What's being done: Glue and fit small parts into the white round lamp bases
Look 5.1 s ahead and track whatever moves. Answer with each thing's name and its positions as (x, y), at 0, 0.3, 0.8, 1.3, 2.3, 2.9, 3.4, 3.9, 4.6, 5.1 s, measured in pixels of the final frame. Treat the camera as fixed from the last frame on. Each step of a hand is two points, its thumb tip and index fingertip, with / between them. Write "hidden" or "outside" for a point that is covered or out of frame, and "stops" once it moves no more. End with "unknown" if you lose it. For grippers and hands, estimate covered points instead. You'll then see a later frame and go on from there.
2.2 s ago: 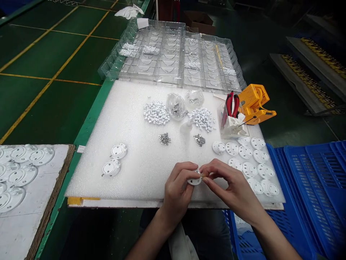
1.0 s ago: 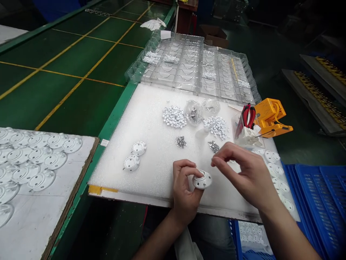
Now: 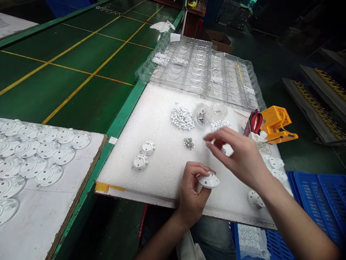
white round lamp base: (209, 181) (212, 181) (218, 182) (217, 183) (223, 182) (232, 191) (233, 192) (234, 194) (231, 192) (234, 193)
small white plastic part: (205, 139) (220, 170) (220, 172) (226, 183) hidden hidden hidden hidden hidden hidden
left hand: (214, 180)/(208, 178) (219, 180)/(212, 180) (223, 182)/(218, 180) (223, 184)/(222, 174) (225, 184)/(232, 180) (231, 188)/(233, 186) (230, 190)/(236, 187) (232, 192)/(236, 191) (230, 188)/(233, 187) (232, 193)/(234, 191)
right hand: (208, 144)/(204, 143) (225, 173)/(219, 170) (223, 171)/(221, 172) (225, 183)/(224, 181) (230, 186)/(234, 185) (237, 186)/(241, 190) (237, 187)/(241, 192) (236, 188)/(240, 192) (237, 187)/(235, 194) (235, 185)/(237, 186)

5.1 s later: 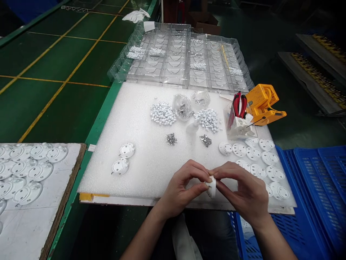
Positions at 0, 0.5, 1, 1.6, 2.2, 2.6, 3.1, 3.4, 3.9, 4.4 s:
white round lamp base: (211, 187) (210, 188) (213, 187) (209, 184) (189, 167) (191, 167) (197, 173) stops
translucent glue squeeze bottle: (191, 129) (191, 129) (191, 129) (191, 129) (193, 127) (255, 141) (252, 158) (241, 163) (239, 163) (238, 163)
left hand: (209, 187)/(212, 185) (209, 186)/(212, 185) (219, 201)/(217, 184) (213, 195)/(215, 180) (186, 169)/(182, 160) (185, 164)/(184, 159) (189, 167)/(192, 165) stops
right hand: (214, 178)/(213, 179) (217, 180)/(209, 180) (216, 178)/(213, 177) (211, 176)/(208, 177) (193, 130)/(197, 129) (247, 147)/(244, 141) (259, 148)/(249, 167) (233, 153)/(233, 166) (230, 153)/(230, 167) (227, 153)/(230, 169)

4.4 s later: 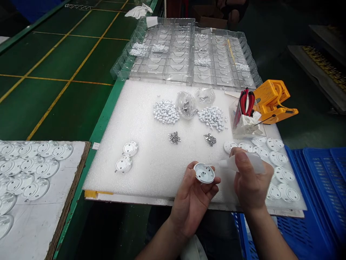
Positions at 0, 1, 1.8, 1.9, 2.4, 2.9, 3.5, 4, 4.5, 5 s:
translucent glue squeeze bottle: (245, 163) (223, 138) (193, 137) stops
thin metal rod: hidden hidden (261, 124) (263, 125) (237, 155) (224, 158) (252, 150) (272, 123) (268, 122) (268, 122)
left hand: (196, 167)/(198, 166) (196, 169)/(198, 166) (198, 170)/(199, 167) (197, 170)/(199, 167) (198, 167)/(200, 166) (197, 167)/(199, 165) (198, 167)/(200, 165) (198, 167)/(200, 165) (198, 170)/(200, 166) (200, 174)/(202, 169)
right hand: (233, 152)/(236, 169) (221, 141)/(215, 144) (263, 114)/(266, 119) (265, 114)/(266, 123) (273, 138)/(264, 152) (242, 143)/(236, 154) (293, 138)/(281, 150) (284, 121)/(276, 116) (216, 129)/(210, 129) (215, 130)/(211, 131)

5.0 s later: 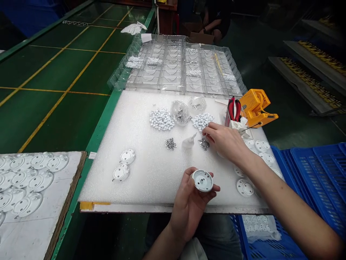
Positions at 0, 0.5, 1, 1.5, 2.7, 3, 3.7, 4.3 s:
white round lamp base: (203, 181) (203, 177) (203, 177) (201, 176) (210, 177) (211, 181) (211, 183) (203, 174)
small white plastic part: hidden (214, 151) (209, 173) hidden hidden hidden hidden hidden
left hand: (195, 177)/(198, 173) (206, 177)/(206, 168) (203, 178)/(204, 168) (203, 175)/(210, 171) (213, 188)/(213, 171) (216, 190)/(216, 172) (216, 197)/(215, 177) (207, 184)/(201, 172)
right hand: (208, 135)/(204, 136) (212, 152)/(212, 152) (208, 173)/(205, 175) (209, 178)/(211, 173) (218, 172)/(211, 173) (221, 174)/(210, 175) (216, 178)/(214, 176) (196, 144)/(196, 138)

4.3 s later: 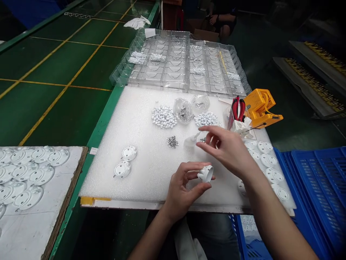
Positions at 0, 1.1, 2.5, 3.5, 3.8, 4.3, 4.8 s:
translucent glue squeeze bottle: (191, 142) (248, 159) (239, 161) (239, 161) (239, 161) (250, 151) (199, 136)
left hand: (209, 183)/(204, 171) (200, 169)/(196, 169) stops
right hand: (199, 142)/(200, 137) (241, 146)/(243, 162) (227, 150)/(234, 170) (228, 150)/(234, 170) (227, 150)/(234, 170) (257, 140)/(245, 156) (195, 139)/(194, 135)

